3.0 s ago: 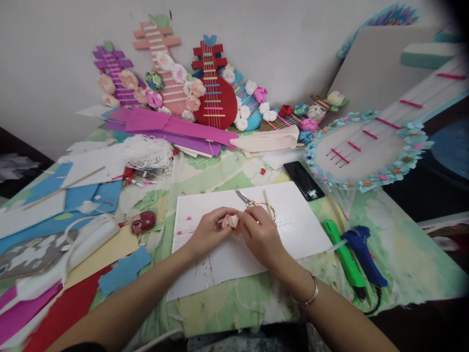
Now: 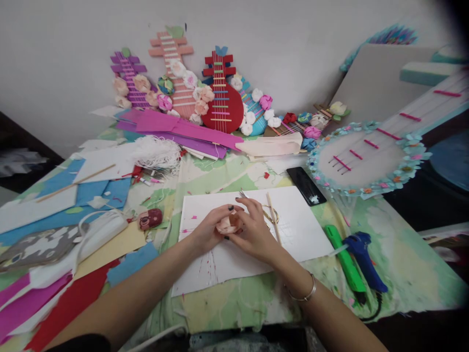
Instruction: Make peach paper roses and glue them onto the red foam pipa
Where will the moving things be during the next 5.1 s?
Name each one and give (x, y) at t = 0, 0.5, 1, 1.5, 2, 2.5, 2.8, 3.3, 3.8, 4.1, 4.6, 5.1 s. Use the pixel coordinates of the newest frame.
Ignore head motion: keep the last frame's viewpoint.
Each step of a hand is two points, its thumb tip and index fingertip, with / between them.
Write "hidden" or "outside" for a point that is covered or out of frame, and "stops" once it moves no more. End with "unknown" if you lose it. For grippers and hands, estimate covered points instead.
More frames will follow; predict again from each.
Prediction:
left hand: (234, 209)/(239, 213) (235, 206)/(236, 214) (223, 204)/(231, 204) (222, 207)/(226, 203) (231, 226)/(233, 208) (234, 220)/(236, 212) (231, 221)/(235, 214) (235, 222)/(239, 220) (224, 216)/(226, 215) (226, 217)/(227, 218) (228, 218)/(228, 219) (240, 231)/(236, 220)
right hand: (228, 231)/(230, 215) (231, 230)/(232, 229) (244, 223)/(236, 224) (231, 232)/(233, 218) (237, 223)/(234, 218) (244, 218)/(239, 216) (242, 221)/(239, 223) (244, 221)/(240, 218) (239, 227)/(239, 217) (243, 223)/(241, 218) (241, 222)/(240, 216) (245, 220)/(244, 213)

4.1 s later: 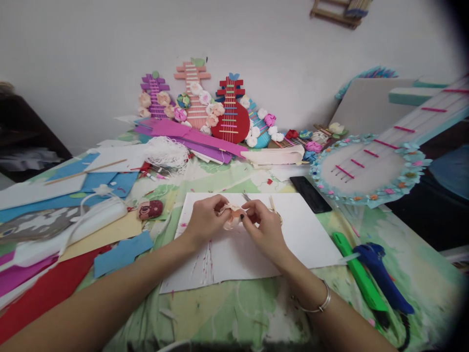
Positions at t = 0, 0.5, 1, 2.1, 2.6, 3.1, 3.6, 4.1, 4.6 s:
blue hot glue gun: (378, 270) (378, 270) (378, 270) (378, 268) (380, 273) (384, 281) (277, 252) stops
left hand: (229, 210)/(230, 211) (230, 212)/(230, 213) (242, 227)/(239, 214) (237, 224)/(243, 218) (237, 224)/(243, 213) (237, 225)/(243, 214) (242, 226)/(245, 217) stops
right hand: (246, 217)/(243, 211) (243, 215)/(243, 210) (248, 216)/(247, 210) (376, 289)/(395, 291) unknown

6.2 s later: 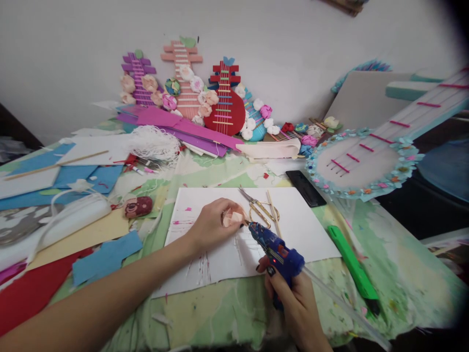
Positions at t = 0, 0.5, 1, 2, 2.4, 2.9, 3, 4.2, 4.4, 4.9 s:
peach paper rose: (233, 217) (234, 218) (235, 219) (235, 231) (237, 231) (235, 230) (235, 230) (235, 220) (235, 220) (237, 217)
left hand: (238, 221)/(241, 212) (235, 223)/(240, 212) (239, 226)/(244, 216) (246, 238)/(249, 227) (241, 238)/(249, 227) (243, 238)/(245, 231) (244, 237)/(242, 234) (242, 229)/(241, 225) (243, 228)/(242, 224) (242, 222)/(240, 224)

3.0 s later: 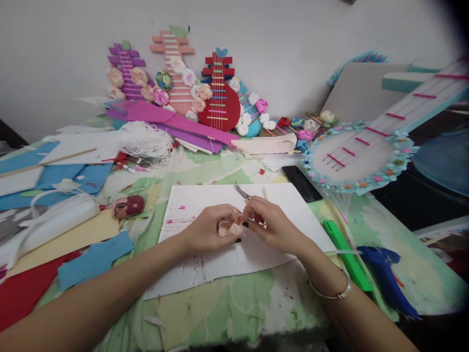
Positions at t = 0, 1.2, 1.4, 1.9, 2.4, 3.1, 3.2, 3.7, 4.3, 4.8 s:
peach paper rose: (230, 228) (229, 218) (229, 217) (231, 214) (234, 223) (233, 222) (232, 220) (235, 211) stops
left hand: (239, 234)/(237, 231) (237, 226)/(236, 222) (238, 225)/(237, 221) (236, 220)/(235, 221) (242, 233)/(242, 231) (233, 228)/(240, 228) (231, 227)/(239, 225) (230, 222)/(239, 224) (229, 221)/(238, 220) (233, 220)/(241, 220)
right hand: (251, 222)/(247, 223) (245, 219)/(247, 218) (243, 217)/(247, 217) (247, 214)/(249, 212) (249, 222)/(244, 226) (250, 219)/(242, 220) (254, 218)/(242, 212) (252, 218)/(243, 206) (252, 212)/(251, 214) (249, 213)/(253, 216)

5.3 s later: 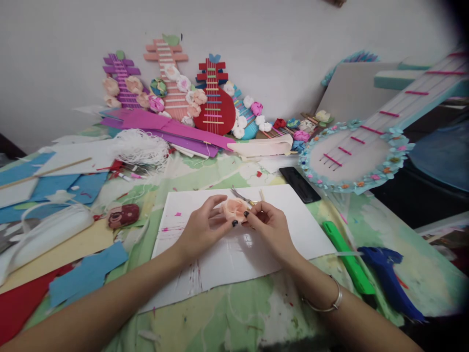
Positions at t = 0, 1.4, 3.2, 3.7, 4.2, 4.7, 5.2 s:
peach paper rose: (235, 211) (235, 218) (225, 215) (225, 217) stops
blue hot glue gun: (386, 275) (386, 275) hidden hidden (315, 280) (260, 261) (264, 259)
left hand: (235, 221)/(229, 201) (232, 228)/(235, 231) (230, 222)/(231, 223) (234, 221)/(232, 226) stops

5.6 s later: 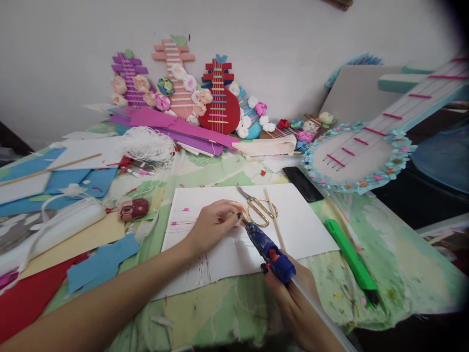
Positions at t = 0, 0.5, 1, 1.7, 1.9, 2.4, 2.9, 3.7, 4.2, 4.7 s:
peach paper rose: (236, 213) (236, 214) (237, 214) (236, 214) (236, 214) (236, 216) (237, 225) stops
blue hot glue gun: (270, 251) (271, 252) (273, 253) (291, 269) (352, 247) (381, 246) (386, 254) stops
left hand: (238, 216)/(242, 224) (237, 217)/(245, 223) (237, 217)/(245, 223) (236, 212)/(241, 221) (237, 212)/(240, 220) (243, 231)/(241, 218) (244, 238)/(247, 227) (246, 240)/(248, 236) (246, 239)/(248, 234) (247, 233)/(250, 232)
right hand: (270, 264)/(271, 279) (270, 264)/(272, 280) (271, 265)/(270, 276) (283, 276)/(276, 271) (341, 269)/(345, 252) (377, 255)/(388, 267) (264, 238)/(250, 224) (255, 232)/(253, 234) (254, 227)/(249, 231) (253, 233)/(249, 229)

